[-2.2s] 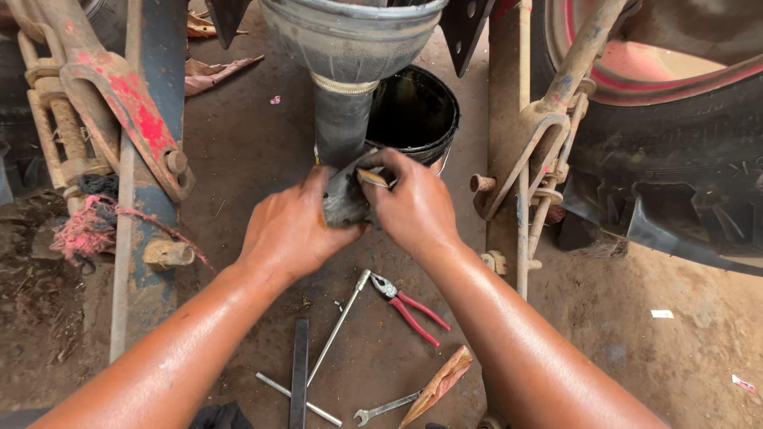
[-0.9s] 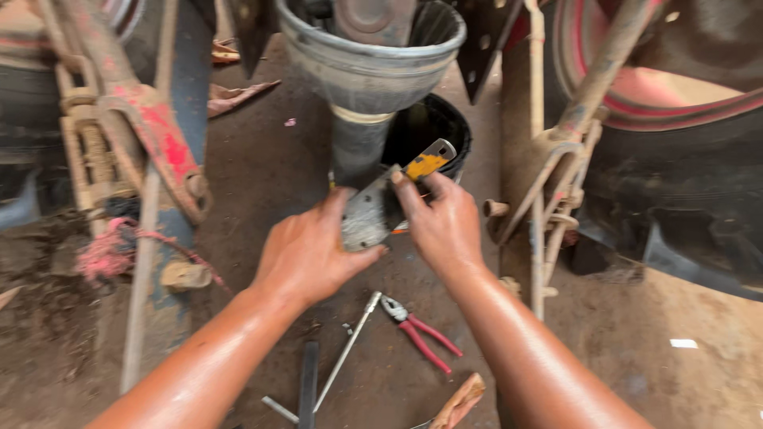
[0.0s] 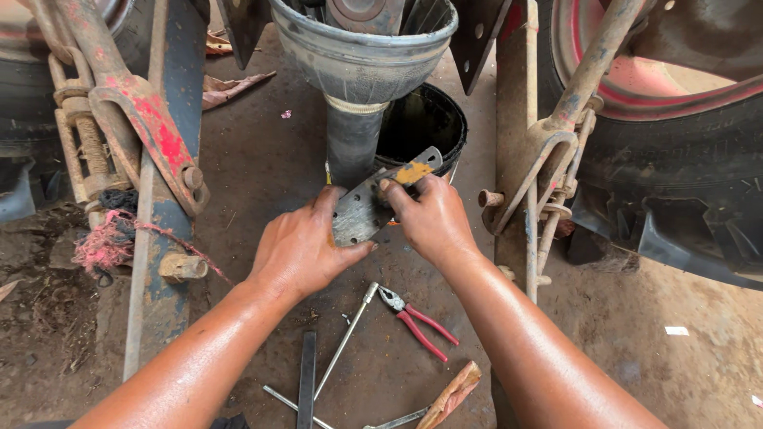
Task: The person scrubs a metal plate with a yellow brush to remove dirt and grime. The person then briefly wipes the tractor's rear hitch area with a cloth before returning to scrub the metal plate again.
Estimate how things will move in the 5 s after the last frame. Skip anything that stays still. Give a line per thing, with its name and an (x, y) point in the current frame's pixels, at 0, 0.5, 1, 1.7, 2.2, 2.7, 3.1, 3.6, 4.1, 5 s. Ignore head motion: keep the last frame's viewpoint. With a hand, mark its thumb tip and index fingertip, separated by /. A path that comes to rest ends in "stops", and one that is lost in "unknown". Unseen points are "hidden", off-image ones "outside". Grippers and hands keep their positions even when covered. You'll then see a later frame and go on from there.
flat yellow metal scraper blade: (414, 170) (408, 174) (419, 167) (395, 182) (411, 173) (416, 166) (410, 176) (429, 164) (420, 166) (429, 169)
right hand: (383, 185)/(388, 186) (377, 186)/(386, 189) (380, 193)/(400, 205) (370, 198)/(382, 191) (371, 195)/(386, 191) (379, 191)/(390, 196) (374, 195)/(385, 193) (388, 185)/(402, 189) (385, 189)/(402, 194) (389, 190)/(403, 195)

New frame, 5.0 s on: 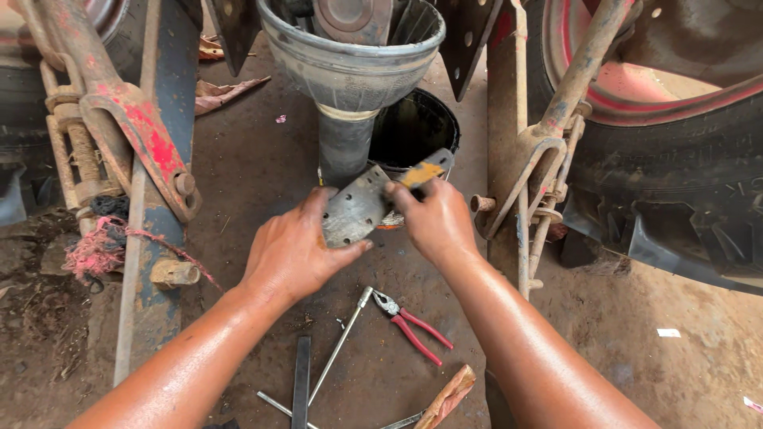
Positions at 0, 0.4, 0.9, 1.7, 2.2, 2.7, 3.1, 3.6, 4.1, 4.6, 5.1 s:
curved grey metal plate with holes: (356, 210) (347, 216) (357, 213) (353, 209) (341, 218) (321, 238) (333, 224) (324, 223) (317, 229) (306, 240) (298, 240)
flat yellow metal scraper blade: (422, 173) (392, 186) (418, 177) (418, 169) (417, 172) (362, 198) (406, 177) (391, 176) (370, 189) (345, 203) (337, 211)
left hand: (365, 247)/(330, 196) (364, 250)/(328, 196) (365, 249)/(333, 195) (365, 235)/(337, 210) (357, 226)/(332, 230) (323, 207)/(327, 226) (326, 205)/(324, 224) (318, 202)/(323, 229) (318, 195)/(326, 223) (304, 198)/(323, 215) (305, 201)/(321, 218)
right hand: (382, 194)/(396, 198) (365, 201)/(373, 198) (377, 193)/(387, 192) (376, 187)/(385, 189) (382, 194)/(386, 193) (352, 211)/(356, 195) (367, 206)/(372, 203) (362, 205)/(366, 199) (347, 212)/(354, 209) (333, 218)/(337, 211) (322, 224)/(322, 215)

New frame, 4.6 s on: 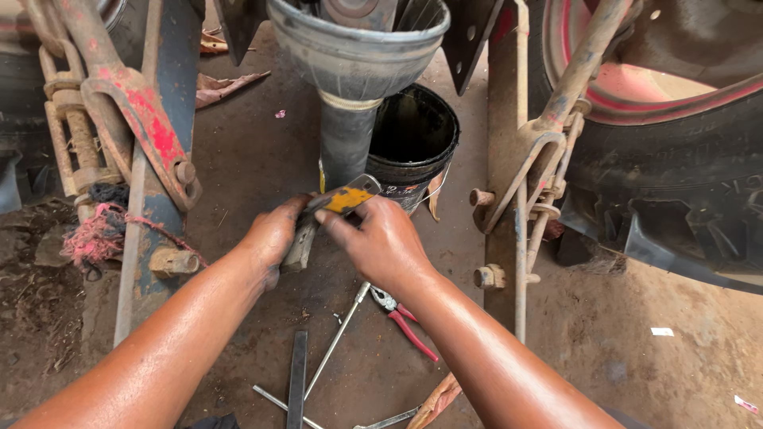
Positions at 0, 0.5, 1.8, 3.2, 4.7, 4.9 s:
curved grey metal plate with holes: (305, 235) (298, 235) (310, 210) (310, 227) (338, 234) (341, 242)
flat yellow metal scraper blade: (346, 198) (337, 205) (354, 188) (353, 186) (388, 173) (387, 174)
left hand: (305, 193)/(323, 211) (305, 196)/(320, 213) (311, 191)/(312, 221) (310, 187)/(324, 214) (328, 192)/(320, 215) (338, 200)/(327, 216)
right hand: (334, 212)/(337, 205) (322, 218)/(323, 209) (317, 209)/(318, 199) (322, 204)/(326, 185) (365, 199)/(374, 189) (371, 194)/(377, 188)

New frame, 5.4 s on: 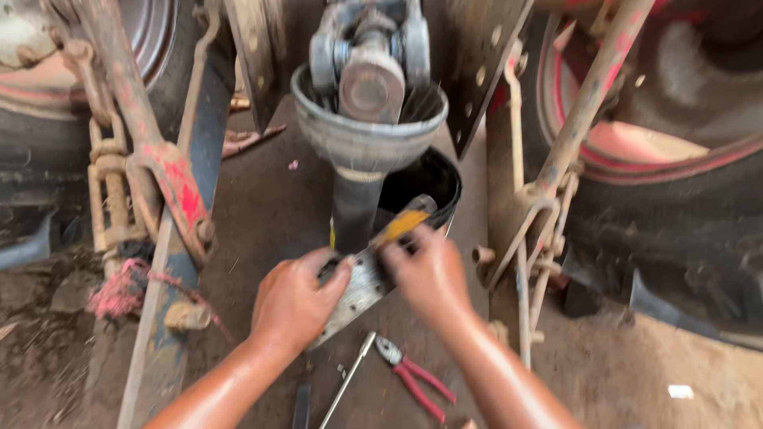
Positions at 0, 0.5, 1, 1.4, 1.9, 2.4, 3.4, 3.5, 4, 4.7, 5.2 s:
curved grey metal plate with holes: (358, 290) (362, 304) (353, 301) (365, 308) (370, 292) (368, 299) stops
flat yellow metal scraper blade: (405, 222) (406, 233) (395, 249) (404, 245) (419, 239) (410, 239) (409, 250) (404, 248) (408, 249) (402, 255) (407, 248)
left hand: (353, 260)/(340, 267) (350, 270)/(340, 279) (332, 254)/(329, 277) (360, 281)/(367, 275) (359, 294)/(362, 266) (359, 297)/(365, 273) stops
right hand: (382, 246)/(387, 237) (375, 256)/(383, 246) (368, 272)/(379, 261) (378, 267)/(380, 265) (390, 255)/(392, 266) (373, 262)/(380, 258) (381, 268)/(387, 261) (378, 270)/(382, 265) (380, 266)/(386, 266) (375, 268)/(383, 272) (375, 266)/(380, 265)

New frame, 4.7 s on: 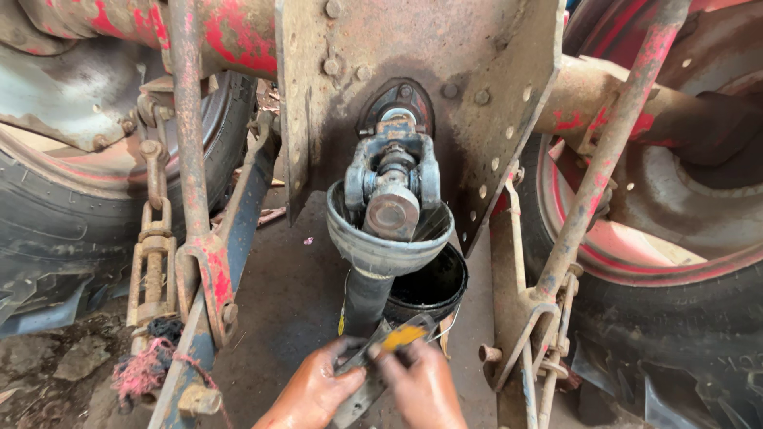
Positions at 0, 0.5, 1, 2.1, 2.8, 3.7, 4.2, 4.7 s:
curved grey metal plate with holes: (364, 379) (366, 379) (354, 381) (351, 359) (350, 355) (347, 381) (363, 358) (367, 354)
flat yellow metal scraper blade: (404, 336) (409, 330) (392, 342) (384, 320) (383, 323) (370, 342) (424, 312) (425, 315)
left hand: (362, 373)/(371, 350) (363, 373)/(372, 349) (339, 325)/(355, 350) (333, 306)/(345, 287) (334, 299)/(343, 300) (342, 312)/(347, 366) (340, 312)/(335, 335) (337, 313)/(339, 334)
right hand: (378, 348)/(385, 352) (379, 348)/(383, 345) (370, 359)/(376, 344) (363, 353)/(373, 339) (361, 353)/(366, 340) (354, 362)/(368, 353) (389, 331)/(400, 331) (389, 327)/(397, 329)

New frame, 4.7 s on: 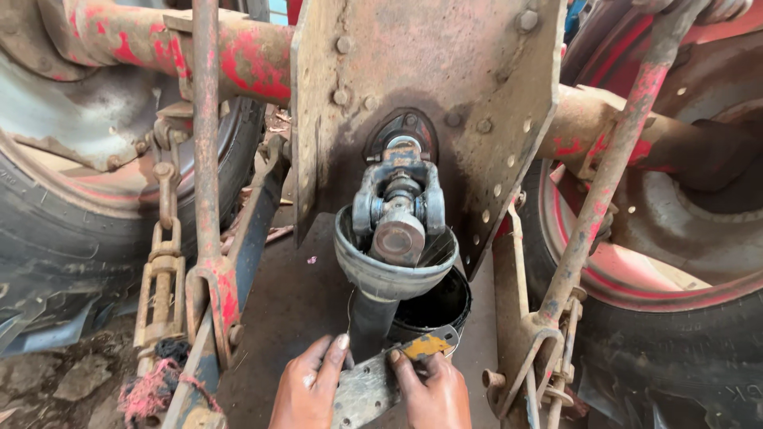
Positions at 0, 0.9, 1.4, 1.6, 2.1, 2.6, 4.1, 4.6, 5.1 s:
curved grey metal plate with holes: (367, 387) (395, 393) (398, 388) (389, 401) (368, 399) (370, 400) (368, 400) stops
flat yellow metal scraper blade: (426, 346) (477, 360) (467, 348) (434, 350) (406, 364) (416, 358) (415, 364) (408, 378) (392, 392)
left hand: (337, 344)/(339, 365) (369, 363)/(376, 348) (380, 398)/(380, 376) (388, 413)/(394, 381) (376, 401)/(375, 377) (374, 400)/(369, 374) (371, 399)/(377, 381) (360, 378)/(362, 370) (357, 378)/(360, 372)
right hand: (390, 358)/(397, 360) (456, 352)/(448, 350) (435, 344)/(426, 346) (403, 360)/(405, 363) (385, 375)/(390, 368) (383, 375)/(384, 373) (390, 376)/(402, 366) (383, 396)/(395, 382) (371, 409)/(380, 389)

